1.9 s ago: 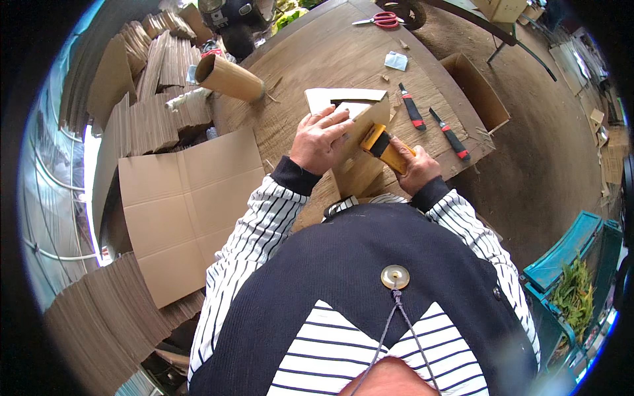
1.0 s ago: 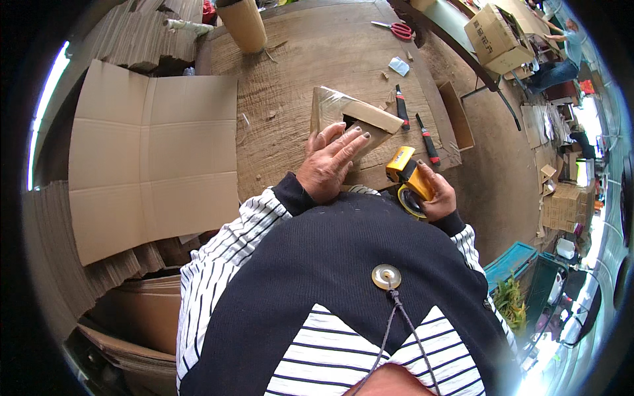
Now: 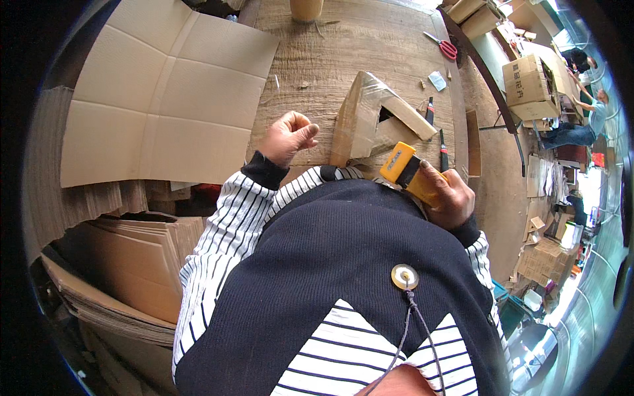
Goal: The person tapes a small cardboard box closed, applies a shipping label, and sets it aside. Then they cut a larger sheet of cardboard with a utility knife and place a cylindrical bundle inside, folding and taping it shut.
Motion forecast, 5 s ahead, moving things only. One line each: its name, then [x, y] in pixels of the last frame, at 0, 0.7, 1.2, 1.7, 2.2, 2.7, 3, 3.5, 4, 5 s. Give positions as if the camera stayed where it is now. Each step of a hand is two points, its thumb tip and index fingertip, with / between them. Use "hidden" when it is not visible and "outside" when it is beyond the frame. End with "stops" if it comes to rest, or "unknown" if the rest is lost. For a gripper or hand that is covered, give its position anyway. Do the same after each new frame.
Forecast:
small triangular cardboard box: [374, 121] [379, 112] [416, 105] [420, 125] [406, 106] [383, 131] [382, 146] [381, 143] [395, 155] [338, 154]
yellow tape dispenser: [412, 173] [417, 163] [449, 147] [410, 150] [402, 147] [431, 159] [434, 128] [430, 142] [429, 140] [412, 132]
left hand: [312, 124]/[308, 126] [353, 125]/[339, 113] [414, 125]/[419, 117] [408, 129]/[412, 123] [399, 134]/[402, 127] [372, 101]/[374, 73] [376, 137]/[365, 108] [366, 134]/[401, 117] [411, 109]/[406, 116] [331, 136]/[327, 119]
right hand: [422, 192]/[427, 161] [420, 179]/[428, 151] [447, 168]/[462, 136] [402, 167]/[423, 146] [413, 166]/[412, 141] [431, 163]/[450, 153] [431, 132]/[451, 125] [427, 151]/[450, 131] [427, 159]/[450, 129] [430, 163]/[433, 123]

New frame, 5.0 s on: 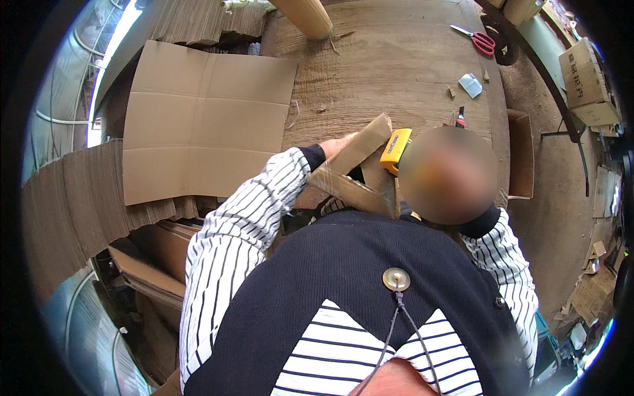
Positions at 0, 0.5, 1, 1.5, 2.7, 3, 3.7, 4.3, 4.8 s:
small triangular cardboard box: [362, 168] [385, 170] [390, 162] [388, 168] [384, 166] [382, 165] [425, 159] [433, 150] [429, 158]
yellow tape dispenser: [401, 155] [420, 160] [414, 174] [416, 168] [444, 150] [437, 151] [445, 153] [427, 173] [428, 170]
left hand: [354, 151]/[356, 132] [398, 131]/[392, 131] [391, 131]/[385, 112] [388, 130]/[384, 117] [345, 90]/[344, 102] [370, 123]/[365, 136] [409, 125]/[402, 133] [410, 143]/[400, 144] [416, 130]/[406, 129]
right hand: [426, 190]/[425, 145] [446, 187]/[443, 150] [437, 189]/[424, 157] [432, 166]/[403, 155] [456, 175]/[456, 137] [447, 176]/[448, 136] [461, 175]/[455, 136] [446, 189]/[431, 158] [448, 160]/[430, 157]

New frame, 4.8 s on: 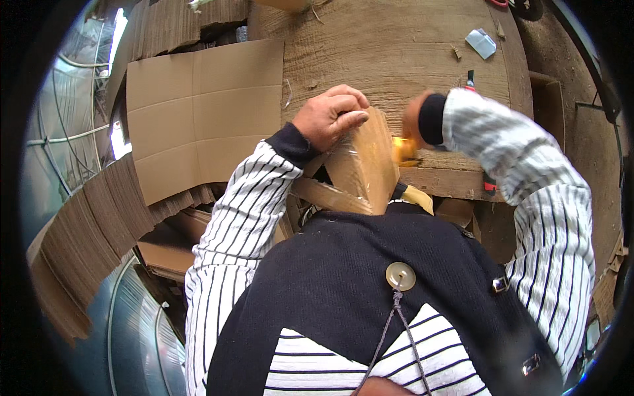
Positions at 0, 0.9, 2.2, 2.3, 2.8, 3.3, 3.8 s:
small triangular cardboard box: [359, 163] [343, 134] [373, 76] [362, 77] [316, 118] [354, 116] [311, 118]
yellow tape dispenser: [406, 150] [457, 123] [458, 127] [462, 130] [478, 147] [392, 146] [310, 177]
left hand: [366, 118]/[358, 116] [313, 142]/[304, 113] [355, 83]/[327, 67] [319, 69]/[293, 58] [249, 125]/[260, 133] [313, 138]/[327, 139] [295, 146]/[318, 150]
right hand: [428, 139]/[410, 135] [458, 131]/[472, 106] [455, 135]/[470, 108] [460, 140]/[476, 114] [474, 154]/[495, 131] [389, 164]/[406, 124] [327, 197]/[301, 171]

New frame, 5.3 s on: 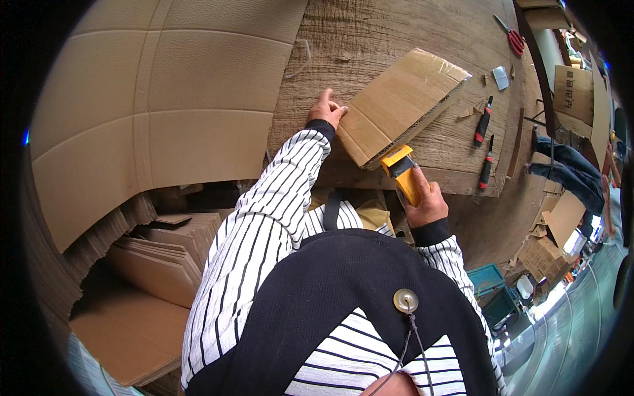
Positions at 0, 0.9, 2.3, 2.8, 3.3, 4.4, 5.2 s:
small triangular cardboard box: [401, 107] [408, 119] [424, 141] [428, 130] [374, 91] [311, 68] [360, 56]
yellow tape dispenser: [402, 172] [418, 189] [405, 174] [402, 182] [384, 167] [369, 149] [416, 138]
left hand: [344, 109]/[332, 96] [344, 114]/[349, 115] [381, 164]/[372, 146] [374, 120]/[344, 125] [302, 80]/[285, 92] [244, 65]/[233, 82] [305, 80]/[283, 55]
right hand: [408, 198]/[417, 168] [421, 207]/[432, 186] [421, 194]/[419, 176] [418, 201]/[419, 184] [403, 185]/[400, 166] [391, 165]/[378, 143] [425, 152]/[431, 128]

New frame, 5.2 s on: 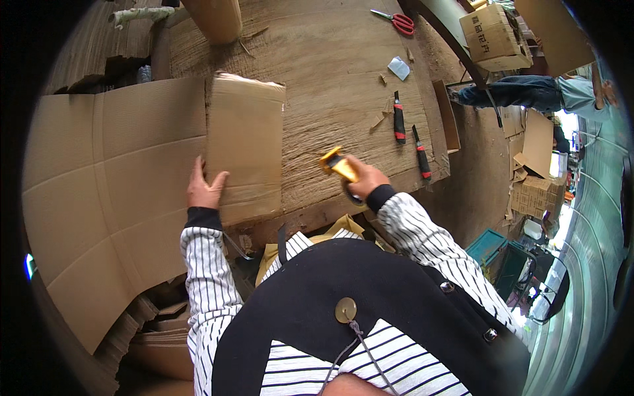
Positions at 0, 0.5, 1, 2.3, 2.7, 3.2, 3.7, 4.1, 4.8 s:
small triangular cardboard box: [246, 147] [261, 139] [325, 158] [345, 148] stops
yellow tape dispenser: [342, 171] [436, 125] hidden [435, 129] stops
white shipping label: [398, 68] [398, 68] [398, 68] [368, 148] [394, 172] [391, 177] [393, 148] [396, 139] [393, 135]
left hand: [225, 172]/[202, 156] [274, 182]/[267, 150] [325, 215]/[328, 198] [354, 144]/[353, 136] [396, 172]/[397, 154] [401, 164]/[401, 149] [405, 161]/[402, 151] [397, 154]/[394, 144] [405, 145]/[404, 147]
right hand: [352, 181]/[349, 158] [426, 141]/[436, 119] [398, 102]/[405, 85] [429, 157]/[428, 153] [420, 150]/[414, 133] [424, 143]/[409, 145] [423, 150]/[411, 146] [424, 156]/[411, 157] [418, 157]/[410, 161]

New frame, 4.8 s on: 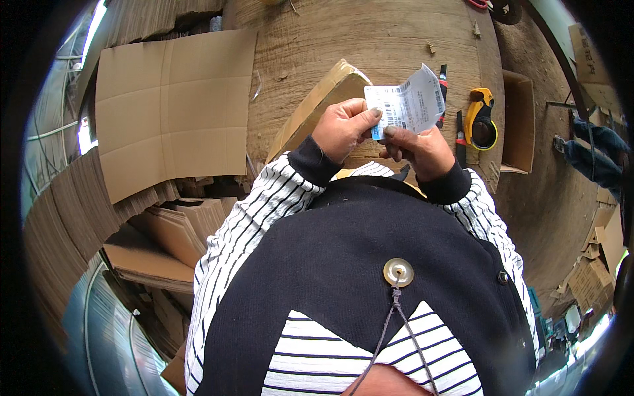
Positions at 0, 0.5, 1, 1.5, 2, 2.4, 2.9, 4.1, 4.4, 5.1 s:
white shipping label: [404, 104] [414, 100] [414, 101] [414, 98] [415, 99] [409, 100] [411, 106] [415, 104] [394, 127] [383, 94]
left hand: [375, 110]/[381, 113] [377, 127]/[381, 123] [379, 127]/[382, 124] [379, 125]/[382, 122] [381, 123]/[384, 121] [369, 98]/[375, 97] [374, 106]/[374, 117] [376, 107]/[378, 114] [374, 92]/[371, 92] [351, 89]/[357, 93]
right hand: [390, 129]/[384, 131] [402, 119]/[396, 123] [401, 119]/[396, 125] [402, 116]/[396, 119] [402, 114]/[392, 119] [401, 121]/[393, 118] [405, 113]/[396, 102] [411, 115]/[397, 101] [397, 131]/[383, 123] [377, 145]/[365, 125]

